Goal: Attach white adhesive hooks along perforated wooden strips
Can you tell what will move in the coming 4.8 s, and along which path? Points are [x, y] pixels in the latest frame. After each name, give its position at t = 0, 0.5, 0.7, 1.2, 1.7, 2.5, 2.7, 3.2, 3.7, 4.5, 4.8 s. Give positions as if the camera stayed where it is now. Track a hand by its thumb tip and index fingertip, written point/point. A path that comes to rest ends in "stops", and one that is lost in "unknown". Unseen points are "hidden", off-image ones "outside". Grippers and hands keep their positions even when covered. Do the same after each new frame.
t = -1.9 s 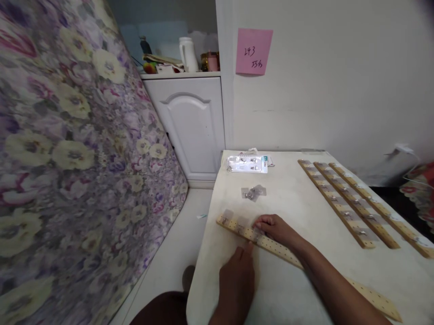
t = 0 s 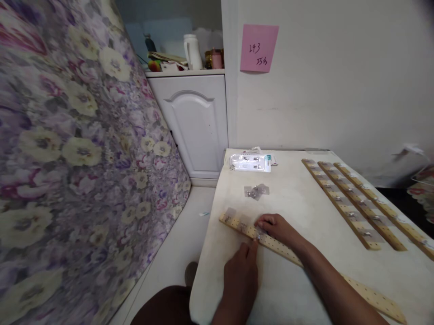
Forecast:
perforated wooden strip: [288, 254] [288, 254] [288, 254] [288, 254] [288, 254] [283, 249] [280, 245] stops
clear adhesive hook: [258, 232] [259, 231] [259, 231] [258, 231] [260, 228] [260, 228] [255, 220] stops
clear adhesive hook: hidden hidden hidden hidden hidden hidden hidden [264, 189] [262, 190] [272, 226] [265, 241]
left hand: [248, 260]/[255, 239] [249, 260]/[254, 239] [248, 260]/[254, 240] [249, 260]/[255, 240] [248, 260]/[255, 240] [252, 257]/[256, 255] [251, 257]/[255, 255] [250, 257]/[256, 254] [249, 256]/[255, 254] [258, 245]/[261, 241] [255, 239]/[258, 236]
right hand: [258, 224]/[257, 229] [258, 224]/[256, 228] [258, 229]/[258, 229] [257, 231]/[257, 226] [265, 224]/[263, 219] [281, 252]/[284, 247] [275, 247]/[278, 241] [271, 193]/[270, 191] [264, 192]/[267, 192] [278, 232]/[277, 234] [279, 245]/[271, 249]

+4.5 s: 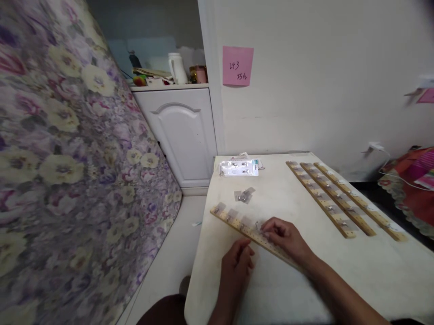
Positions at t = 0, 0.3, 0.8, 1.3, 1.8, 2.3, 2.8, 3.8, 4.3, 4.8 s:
clear adhesive hook: [260, 227] [255, 243] [255, 246] [255, 252] [255, 256] [259, 252] [261, 232] stops
left hand: [249, 247]/[251, 243] [245, 242]/[249, 238] [250, 250]/[249, 243] [250, 251]/[250, 243] [254, 255]/[254, 248] [254, 257]/[254, 247] [251, 256]/[255, 246] [249, 260]/[255, 241] stops
right hand: [265, 233]/[265, 234] [267, 245]/[261, 249] [268, 241]/[264, 242] [261, 251]/[260, 246] [256, 251]/[258, 245] [264, 250]/[265, 247] [264, 228]/[258, 228] stops

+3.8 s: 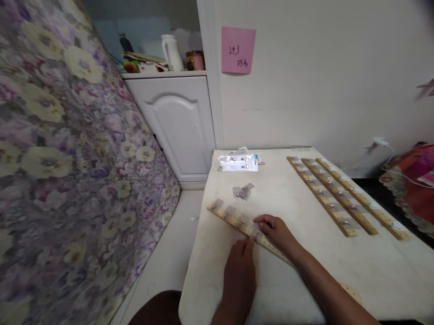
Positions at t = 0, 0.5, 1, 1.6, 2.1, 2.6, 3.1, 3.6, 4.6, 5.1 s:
perforated wooden strip: [267, 245] [267, 245] [267, 245] [267, 245] [267, 245] [267, 245] [267, 245] [267, 245] [259, 239] [251, 233]
clear adhesive hook: [243, 220] [243, 220] [243, 220] [243, 220] [243, 220] [243, 220] [243, 220] [243, 220] [234, 212] [232, 208]
clear adhesive hook: [257, 229] [257, 230] [257, 230] [258, 230] [257, 230] [257, 230] [257, 230] [257, 229] [247, 222] [243, 217]
left hand: [246, 258]/[253, 238] [245, 259]/[253, 239] [245, 260]/[253, 239] [245, 261]/[253, 239] [245, 261]/[253, 240] [245, 261]/[253, 240] [246, 261]/[253, 240] [244, 260]/[253, 240] [240, 256]/[246, 243] [229, 241]/[235, 238]
right hand: [261, 224]/[254, 223] [261, 224]/[254, 223] [261, 224]/[255, 223] [261, 224]/[255, 223] [258, 227]/[255, 225] [258, 227]/[255, 224] [257, 229]/[255, 224] [256, 229]/[254, 223] [273, 251]/[276, 249] [265, 231]/[265, 231]

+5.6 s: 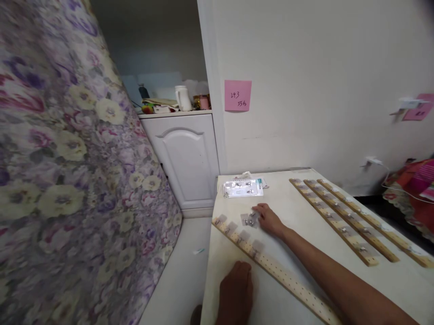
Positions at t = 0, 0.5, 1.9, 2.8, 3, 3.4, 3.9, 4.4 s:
clear adhesive hook: [255, 215] [256, 215] [275, 258] stops
left hand: [246, 274]/[252, 276] [248, 276]/[254, 278] [261, 296]/[266, 271] [261, 297]/[269, 271] [262, 297]/[269, 271] [262, 295]/[269, 272] stops
right hand: [262, 218]/[253, 209] [258, 218]/[254, 211] [274, 254]/[273, 258] [273, 256]/[272, 258] [273, 256]/[273, 258] [274, 258]/[272, 255] [274, 265]/[273, 256] [274, 266]/[271, 254]

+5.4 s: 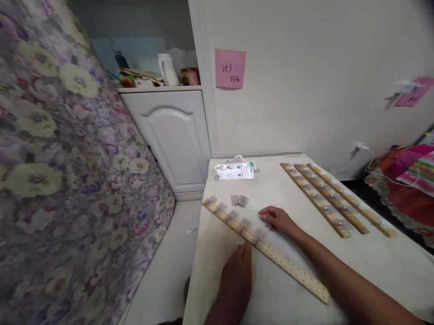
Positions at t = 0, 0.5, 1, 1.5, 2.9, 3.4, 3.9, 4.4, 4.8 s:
clear adhesive hook: [241, 200] [242, 201] [267, 211] [272, 218] [279, 248] stops
left hand: [243, 262]/[250, 245] [245, 259]/[253, 254] [246, 263]/[253, 255] [246, 261]/[253, 251] [261, 279]/[271, 258] [262, 277]/[271, 257] stops
right hand: [261, 216]/[260, 216] [243, 207]/[242, 199] [270, 217]/[268, 206] [275, 220]/[276, 213] [278, 243]/[283, 248] [278, 243]/[283, 247] [279, 243]/[281, 245] [279, 243]/[281, 245] [280, 243]/[277, 241]

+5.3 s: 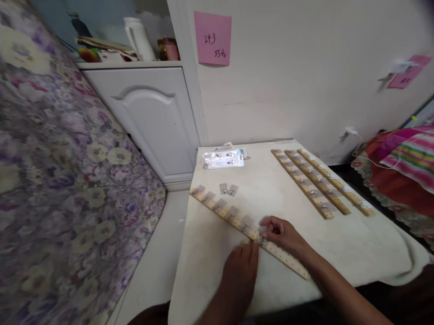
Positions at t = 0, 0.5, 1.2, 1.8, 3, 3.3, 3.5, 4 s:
clear adhesive hook: [233, 190] [233, 190] [233, 190] [231, 190] [284, 243] stops
left hand: [248, 261]/[257, 244] [247, 260]/[257, 242] [246, 263]/[253, 244] [246, 267]/[254, 246] [265, 280]/[276, 257] stops
right hand: [262, 235]/[262, 228] [262, 235]/[262, 228] [239, 190]/[239, 188] [236, 191]/[238, 187] [283, 238]/[284, 242] stops

